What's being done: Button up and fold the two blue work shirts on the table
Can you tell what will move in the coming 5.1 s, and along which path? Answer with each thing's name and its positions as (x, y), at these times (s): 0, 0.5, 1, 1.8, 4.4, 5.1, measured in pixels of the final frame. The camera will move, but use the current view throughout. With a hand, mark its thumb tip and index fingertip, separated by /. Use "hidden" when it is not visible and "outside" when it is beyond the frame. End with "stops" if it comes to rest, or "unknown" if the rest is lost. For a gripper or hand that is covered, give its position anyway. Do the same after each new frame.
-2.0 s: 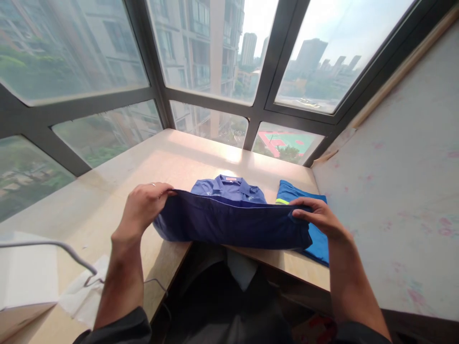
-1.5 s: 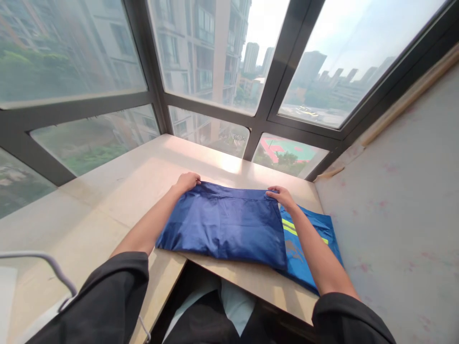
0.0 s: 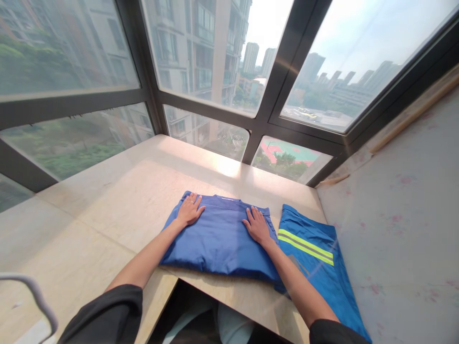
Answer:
navy blue work shirt with yellow stripes and white logo: (221, 236) (221, 236) (221, 236) (221, 236) (204, 239) (201, 235)
left hand: (204, 207)/(201, 197) (201, 207)/(199, 197) (227, 226)/(223, 215) (191, 227)/(187, 214) unknown
right hand: (244, 221)/(247, 210) (250, 221)/(252, 210) (248, 222)/(253, 211) (244, 257)/(249, 241) (246, 271)/(250, 249) (198, 267)/(200, 252)

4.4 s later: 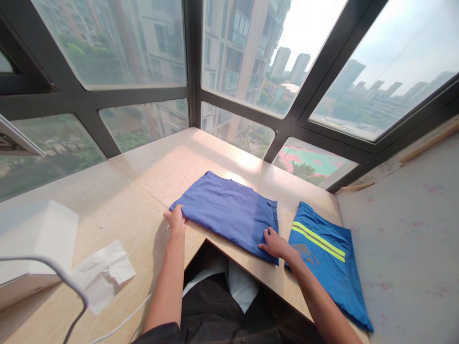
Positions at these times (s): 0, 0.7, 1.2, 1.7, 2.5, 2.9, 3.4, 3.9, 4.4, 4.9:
navy blue work shirt with yellow stripes and white logo: (227, 213) (226, 208) (240, 216) (246, 219) (243, 210) (244, 213) (247, 214) stops
right hand: (260, 245)/(265, 230) (226, 227)/(226, 219) (212, 173)/(217, 176) (231, 180)/(233, 178) (257, 187)/(258, 185) (261, 203)/(262, 203) (265, 201)/(265, 203) (266, 202)/(266, 201) (254, 220)/(258, 210) (254, 219)/(259, 209)

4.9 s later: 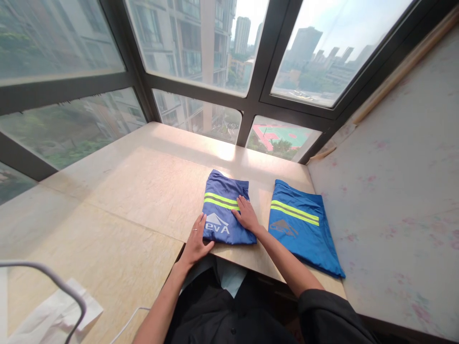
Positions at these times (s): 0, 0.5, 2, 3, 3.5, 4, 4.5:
navy blue work shirt with yellow stripes and white logo: (227, 207) (225, 208) (226, 216) stops
left hand: (210, 238)/(206, 216) (194, 239)/(202, 224) (196, 218)/(195, 225) (227, 194)/(221, 182) (227, 195)/(221, 183) (203, 185)/(206, 186) (195, 227)/(194, 226)
right hand: (233, 210)/(236, 199) (233, 211)/(237, 200) (236, 218)/(238, 206) (232, 201)/(235, 190) (232, 199)/(235, 189) (232, 199)/(234, 189) (239, 201)/(238, 194)

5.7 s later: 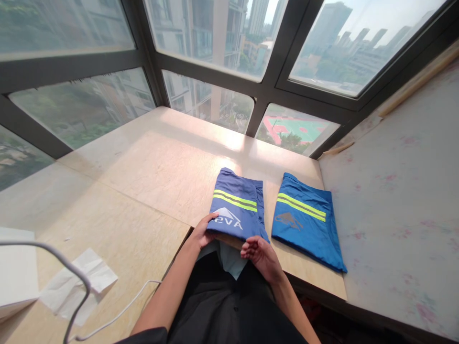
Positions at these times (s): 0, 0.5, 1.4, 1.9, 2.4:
navy blue work shirt with yellow stripes and white logo: (237, 205) (232, 204) (222, 215) (263, 211) (307, 212)
left hand: (219, 214)/(220, 215) (213, 213)/(213, 212) (203, 235)/(203, 227) (250, 229)/(246, 222) (303, 224)/(294, 220)
right hand: (256, 240)/(248, 240) (279, 224)/(256, 223) (236, 195)/(238, 191) (287, 189)/(287, 186) (330, 193)/(333, 191)

